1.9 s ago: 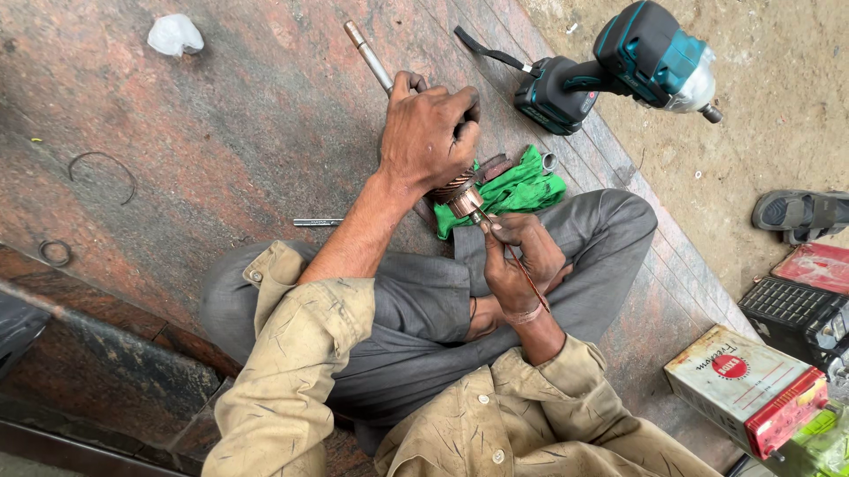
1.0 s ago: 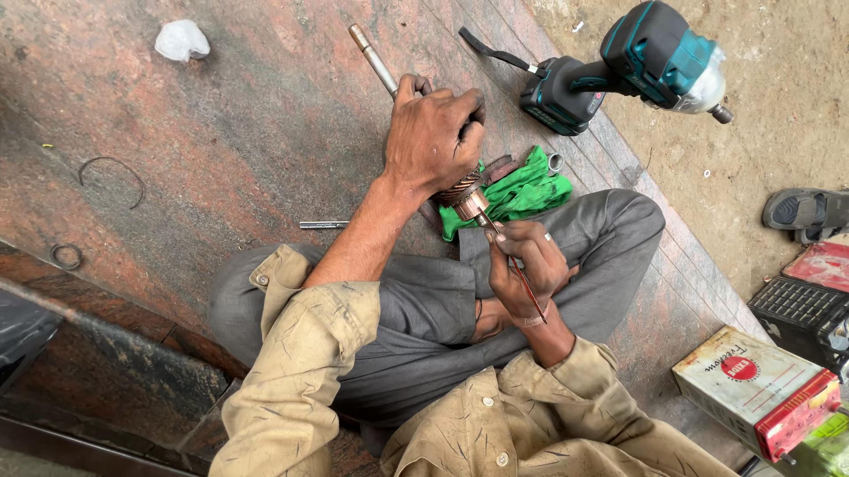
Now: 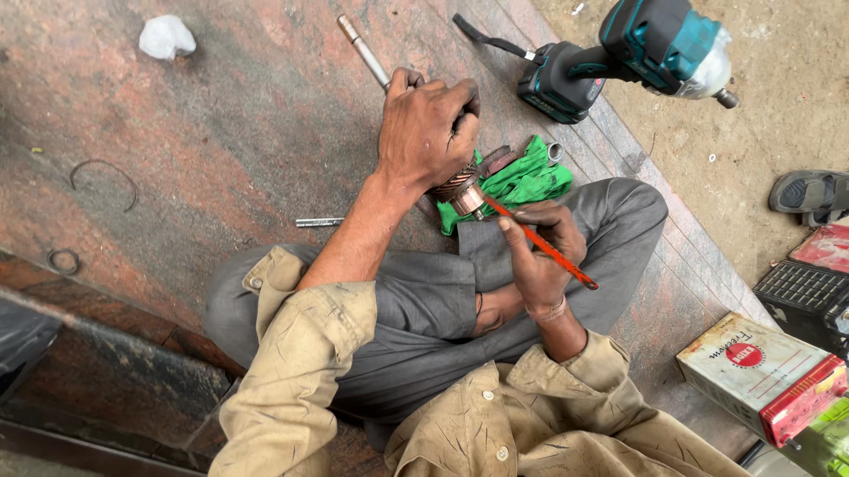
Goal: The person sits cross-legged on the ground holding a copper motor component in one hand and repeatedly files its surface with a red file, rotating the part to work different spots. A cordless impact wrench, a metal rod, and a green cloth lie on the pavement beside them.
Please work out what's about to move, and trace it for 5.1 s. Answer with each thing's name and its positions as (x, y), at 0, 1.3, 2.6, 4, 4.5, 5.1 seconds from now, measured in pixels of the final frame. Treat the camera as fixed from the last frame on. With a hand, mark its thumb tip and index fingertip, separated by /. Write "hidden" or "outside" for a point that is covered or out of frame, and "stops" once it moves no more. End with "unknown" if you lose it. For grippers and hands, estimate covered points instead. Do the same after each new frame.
copper motor armature with steel shaft: (455, 183) (456, 184) (398, 181) (431, 180) stops
thin red file blade: (536, 240) (521, 264) (484, 288) (496, 258) stops
left hand: (476, 111)/(473, 104) (477, 107)/(471, 104) (384, 142)/(400, 137) (438, 115)/(444, 117) stops
right hand: (501, 216)/(521, 214) (494, 229)/(501, 234) (449, 244)/(449, 225) (461, 229)/(473, 221) stops

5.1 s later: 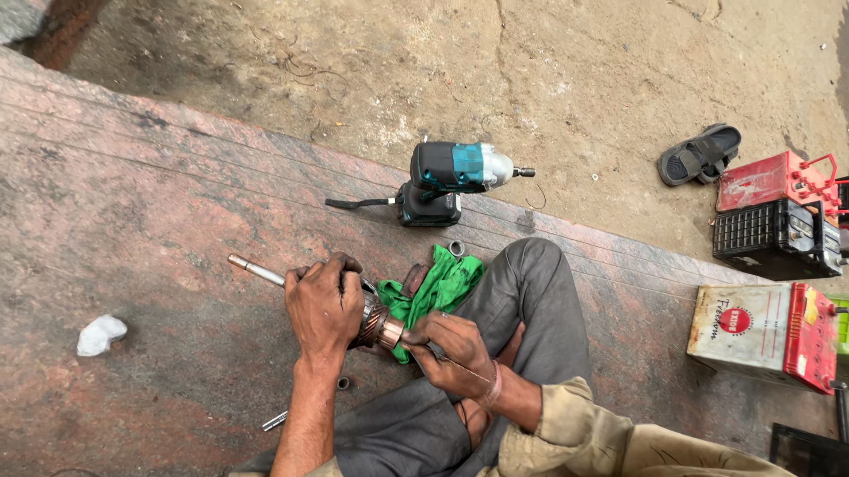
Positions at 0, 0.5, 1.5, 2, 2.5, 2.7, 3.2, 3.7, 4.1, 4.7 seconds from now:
copper motor armature with steel shaft: (369, 321) (369, 319) (385, 321) stops
thin red file blade: (450, 360) (453, 361) (488, 331) (484, 334) (465, 338) (479, 350) (470, 344) (479, 352) (478, 350) (472, 346)
left hand: (346, 273)/(353, 270) (348, 270)/(351, 266) (364, 260)/(360, 261) (371, 259)/(367, 259) stops
right hand: (410, 351)/(417, 342) (412, 347)/(423, 338) (448, 328)/(457, 318) (440, 331)/(450, 323) (433, 327)/(443, 323) stops

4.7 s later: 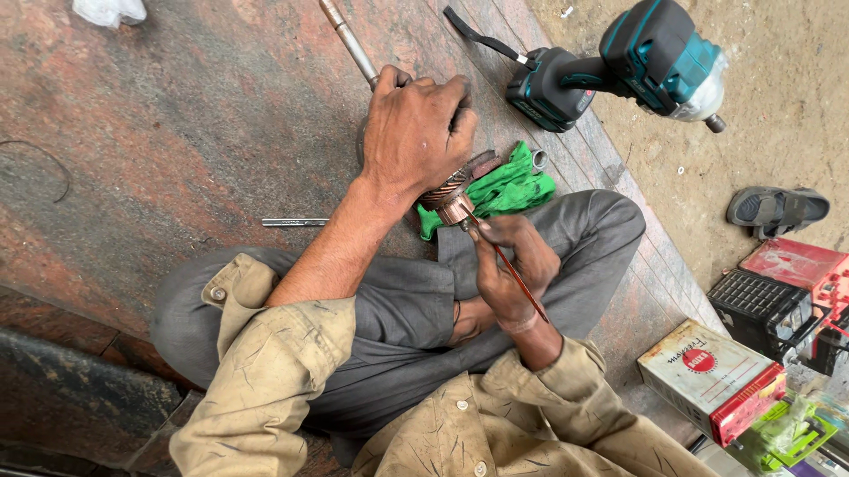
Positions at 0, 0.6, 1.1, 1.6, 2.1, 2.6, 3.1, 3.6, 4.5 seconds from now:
copper motor armature with steel shaft: (444, 191) (444, 190) (444, 191) (437, 192) (427, 183) stops
thin red file blade: (508, 264) (508, 256) (518, 265) (502, 259) (491, 263) (495, 257) (493, 260) (489, 266) (486, 266)
left hand: (468, 110)/(456, 105) (470, 113)/(457, 105) (470, 112)/(460, 103) (473, 128)/(457, 108) (456, 117)/(446, 110) (467, 112)/(451, 105) (465, 112)/(454, 104) (459, 111)/(450, 108) (458, 115)/(449, 112)
right hand: (477, 228)/(492, 233) (479, 226)/(493, 229) (482, 236)/(496, 236) (472, 229)/(487, 230) (463, 227)/(472, 227) (466, 224)/(479, 225) (463, 225)/(475, 227) (459, 227)/(473, 230) (457, 232)/(470, 235)

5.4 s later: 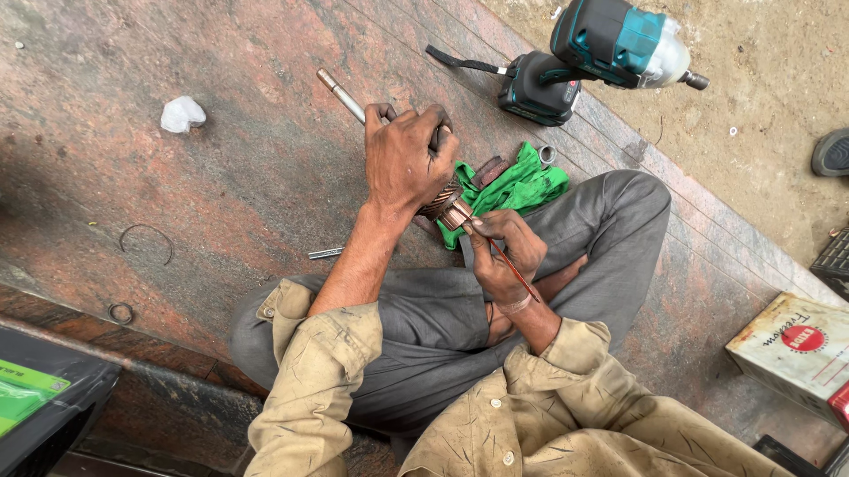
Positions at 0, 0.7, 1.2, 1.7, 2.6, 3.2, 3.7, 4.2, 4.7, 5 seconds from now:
copper motor armature with steel shaft: (440, 199) (439, 198) (440, 200) (443, 208) (449, 215) (445, 213) (444, 210) stops
thin red file blade: (503, 256) (502, 262) (504, 273) (544, 285) (532, 281) (508, 273) (508, 291) (491, 282) (499, 285) (497, 276)
left hand: (450, 129)/(446, 129) (453, 130)/(444, 128) (447, 137)/(443, 138) (442, 150)/(442, 152) (460, 178)/(454, 162) (449, 173)/(450, 164) (443, 172)/(448, 162) (445, 173)/(447, 162) (440, 171)/(444, 162) (437, 168)/(442, 160)
right hand: (464, 219)/(478, 223) (468, 226)/(478, 230) (474, 238)/(482, 240) (506, 260)/(520, 261) (493, 251)/(509, 254) (477, 248)/(491, 251) (477, 256)/(482, 257) (473, 265)/(475, 256) (473, 259)/(479, 255) (463, 247)/(475, 249)

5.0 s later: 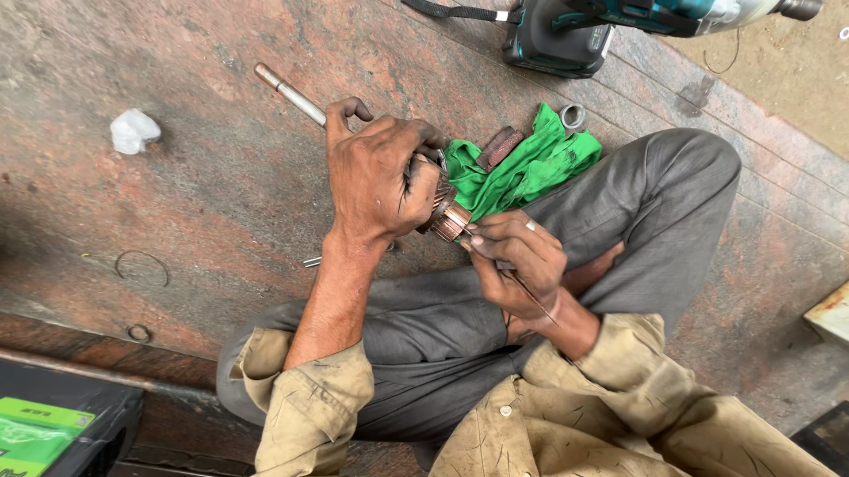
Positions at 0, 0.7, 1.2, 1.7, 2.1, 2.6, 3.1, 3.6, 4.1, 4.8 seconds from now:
thin red file blade: (512, 276) (514, 279) (512, 277) (534, 258) (539, 254) (524, 249) (533, 260) (522, 254) (532, 261) (531, 259)
right hand: (471, 241)/(484, 247) (474, 248)/(487, 251) (479, 250)/(494, 254) (480, 233)/(504, 235) (480, 227)/(503, 231) (478, 228)/(500, 231) (480, 232)/(498, 233) stops

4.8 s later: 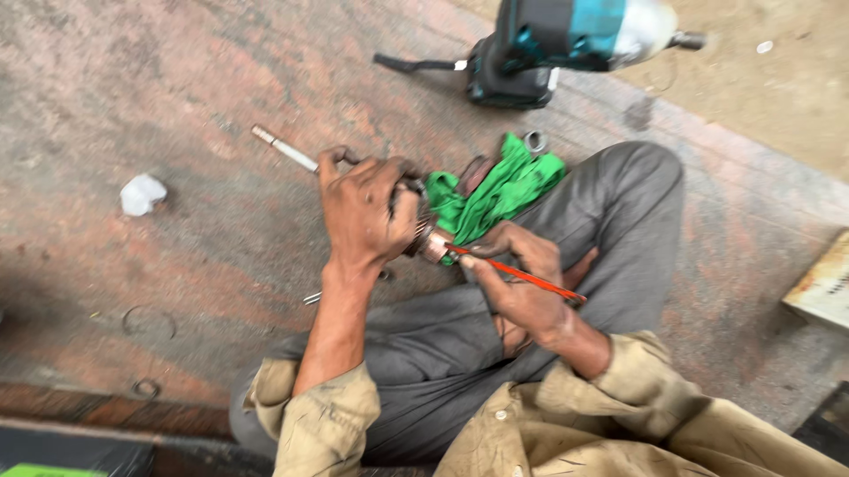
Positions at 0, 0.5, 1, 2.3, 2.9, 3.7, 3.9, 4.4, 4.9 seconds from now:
copper motor armature with steel shaft: (417, 233) (411, 231) (411, 230) (419, 229) (430, 228) stops
thin red file blade: (515, 273) (506, 250) (499, 247) (519, 241) (519, 261) (528, 280) (521, 269) stops
left hand: (404, 186)/(411, 173) (415, 186)/(413, 169) (415, 182)/(405, 160) (439, 172)/(417, 167) (441, 164)/(425, 163) (441, 156)/(424, 157) stops
right hand: (465, 258)/(484, 252) (458, 247)/(472, 241) (456, 244)/(468, 239) (469, 241)/(463, 221) (480, 242)/(499, 248) stops

